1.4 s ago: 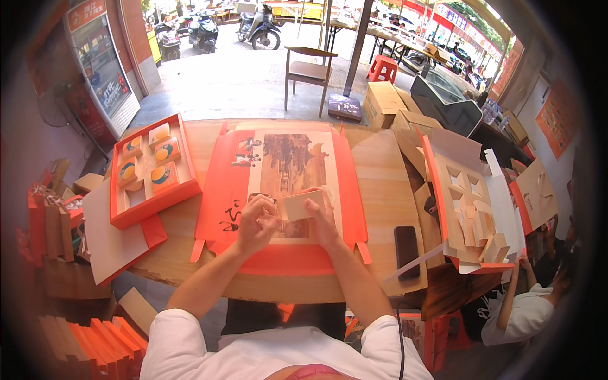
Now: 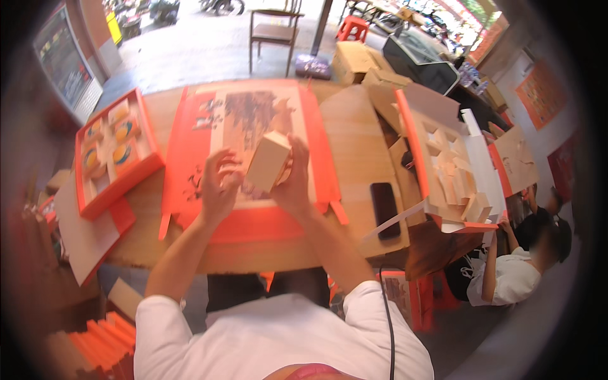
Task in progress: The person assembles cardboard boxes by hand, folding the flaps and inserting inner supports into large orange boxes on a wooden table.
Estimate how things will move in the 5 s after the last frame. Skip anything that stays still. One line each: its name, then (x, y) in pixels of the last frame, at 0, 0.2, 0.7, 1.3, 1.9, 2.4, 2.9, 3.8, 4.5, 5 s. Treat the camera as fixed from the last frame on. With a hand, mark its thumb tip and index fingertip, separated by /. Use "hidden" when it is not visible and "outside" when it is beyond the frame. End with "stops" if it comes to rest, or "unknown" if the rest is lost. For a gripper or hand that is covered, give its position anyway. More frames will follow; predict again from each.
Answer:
left hand: (239, 173)/(228, 150) (250, 180)/(238, 152) (250, 174)/(244, 159) (261, 184)/(249, 159) (258, 186)/(244, 168) (261, 186)/(247, 157) (257, 181)/(246, 158) (250, 180)/(242, 165) (236, 164)/(231, 149) (242, 167)/(239, 150)
right hand: (257, 173)/(294, 135) (258, 181)/(276, 141) (263, 173)/(280, 148) (279, 159)/(289, 147) (276, 165)/(285, 150) (276, 164)/(287, 147) (271, 167)/(283, 149) (287, 158)/(285, 149) (274, 167)/(272, 157) (269, 173)/(265, 167)

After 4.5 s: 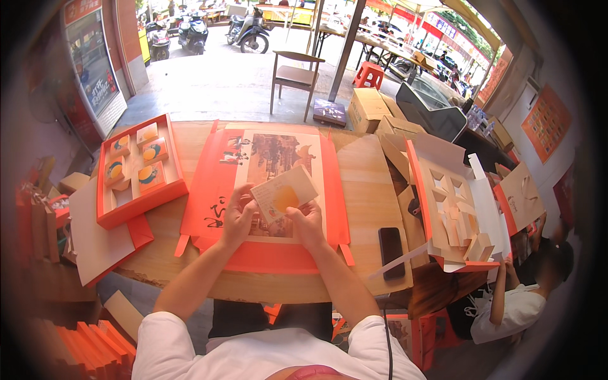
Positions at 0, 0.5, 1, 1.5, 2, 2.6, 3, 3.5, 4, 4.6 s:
small tan carton with moon print: (284, 195) (286, 199) (292, 202) (297, 198) (296, 197) (292, 196) (293, 199) (292, 204) (290, 208) (275, 206)
left hand: (256, 202)/(253, 187) (261, 204)/(259, 189) (270, 215)/(270, 196) (265, 214)/(268, 195) (271, 217)/(267, 192) (271, 222)/(266, 187) (261, 218)/(261, 196) (265, 206)/(265, 199) (261, 210)/(263, 204) (262, 232)/(262, 197)
right hand: (290, 208)/(289, 198) (286, 213)/(283, 207) (292, 204)/(287, 205) (296, 201)/(291, 204) (294, 202)/(288, 205) (295, 199)/(292, 199) (310, 193)/(306, 194) (302, 196)/(303, 194) (300, 203)/(296, 197) (284, 202)/(291, 193)

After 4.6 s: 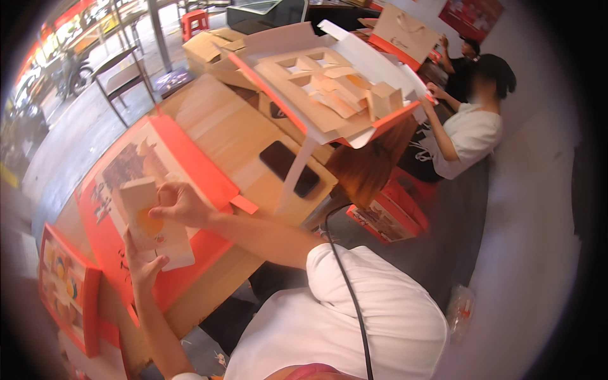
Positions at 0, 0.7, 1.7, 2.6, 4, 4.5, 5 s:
small tan carton with moon print: (152, 222) (148, 238) (159, 235) (144, 218) stops
left hand: (163, 253)/(140, 223) (129, 235)/(134, 229) (136, 234)/(142, 227) (156, 238)/(150, 224) (165, 241)/(151, 224) (79, 276)/(54, 273) (76, 275)/(55, 282)
right hand: (153, 213)/(154, 200) (154, 225)/(150, 222) (160, 224)/(156, 222) (176, 179)/(178, 190) (158, 226)/(142, 210) (156, 239)/(141, 227) (156, 243)/(142, 234)

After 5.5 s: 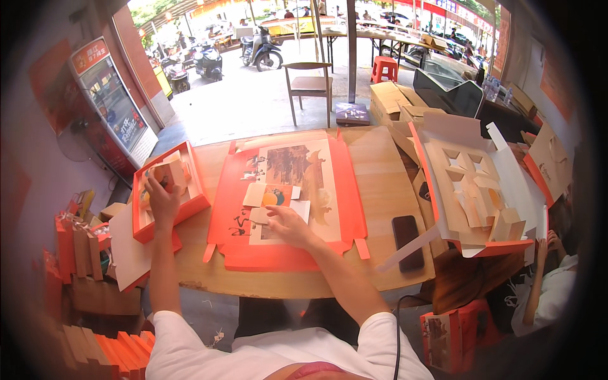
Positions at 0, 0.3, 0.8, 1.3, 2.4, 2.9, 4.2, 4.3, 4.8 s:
small tan carton with moon print: (169, 177) (281, 173) (294, 194) (297, 191) (290, 198) (289, 197) (293, 209) stops
left hand: (178, 183)/(158, 167) (267, 186)/(258, 160) (291, 210)/(281, 183) (291, 210)/(280, 184) (288, 215)/(278, 197) (285, 213)/(274, 195) (288, 221)/(275, 205) (288, 221)/(275, 205) (290, 220)/(279, 197)
right hand: (272, 221)/(270, 206) (283, 212)/(283, 196) (293, 205)/(293, 191) (309, 198)/(303, 187) (291, 212)/(308, 178) (283, 218)/(303, 184) (299, 208)/(299, 197) stops

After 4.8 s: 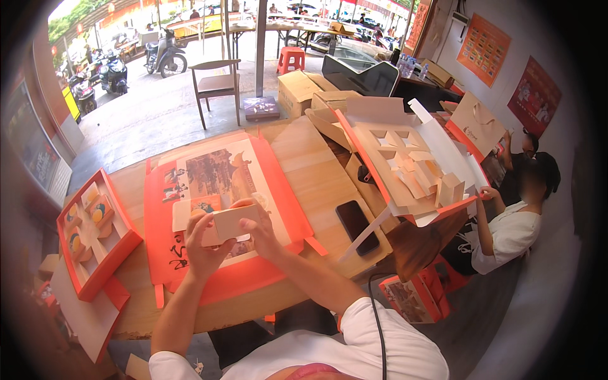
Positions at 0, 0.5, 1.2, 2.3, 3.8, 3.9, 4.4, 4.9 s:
small tan carton with moon print: (235, 222) (235, 224) (245, 216) (228, 226) (243, 210) stops
left hand: (231, 237)/(214, 216) (232, 235)/(214, 218) (225, 231)/(205, 204) (213, 217)/(203, 204) (238, 235)/(221, 213) (239, 235)/(222, 213) (238, 235)/(219, 224) (237, 237)/(224, 233)
right hand: (241, 222)/(236, 208) (240, 224)/(237, 208) (253, 213)/(246, 204) (247, 228)/(235, 203) (252, 201)/(257, 187) (253, 202)/(257, 188) (253, 204)/(258, 188) (260, 201)/(259, 190)

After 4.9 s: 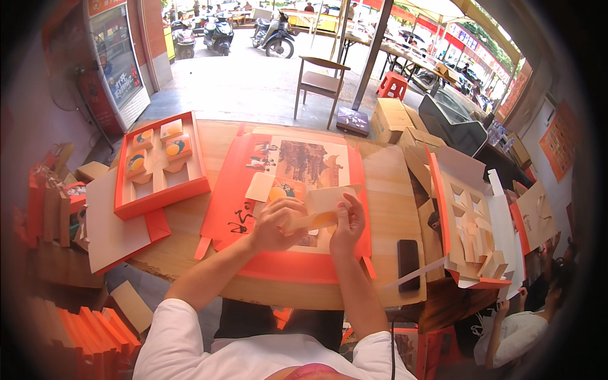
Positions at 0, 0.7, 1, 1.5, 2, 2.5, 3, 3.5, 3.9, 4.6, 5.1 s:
small tan carton with moon print: (325, 207) (316, 200) (309, 195) (317, 197) (312, 197) (299, 190) (296, 201) (302, 208) (303, 208) (308, 198) (298, 191)
left hand: (308, 228)/(300, 219) (295, 210)/(283, 204) (285, 202)/(275, 196) (299, 219)/(298, 203) (302, 217)/(303, 209) (274, 204)/(271, 212) (278, 210)/(270, 218) (288, 212)/(290, 192) (288, 206)/(290, 191) (288, 200)/(294, 198) (280, 205)/(286, 196)
right hand: (341, 205)/(345, 195) (327, 211)/(354, 186) (322, 211)/(356, 184) (334, 208)/(366, 184) (323, 212)/(357, 188) (337, 202)/(350, 186) (323, 206)/(323, 203) (326, 208)/(320, 213) (326, 212)/(317, 204) (328, 202)/(324, 203) (353, 197)/(347, 190)

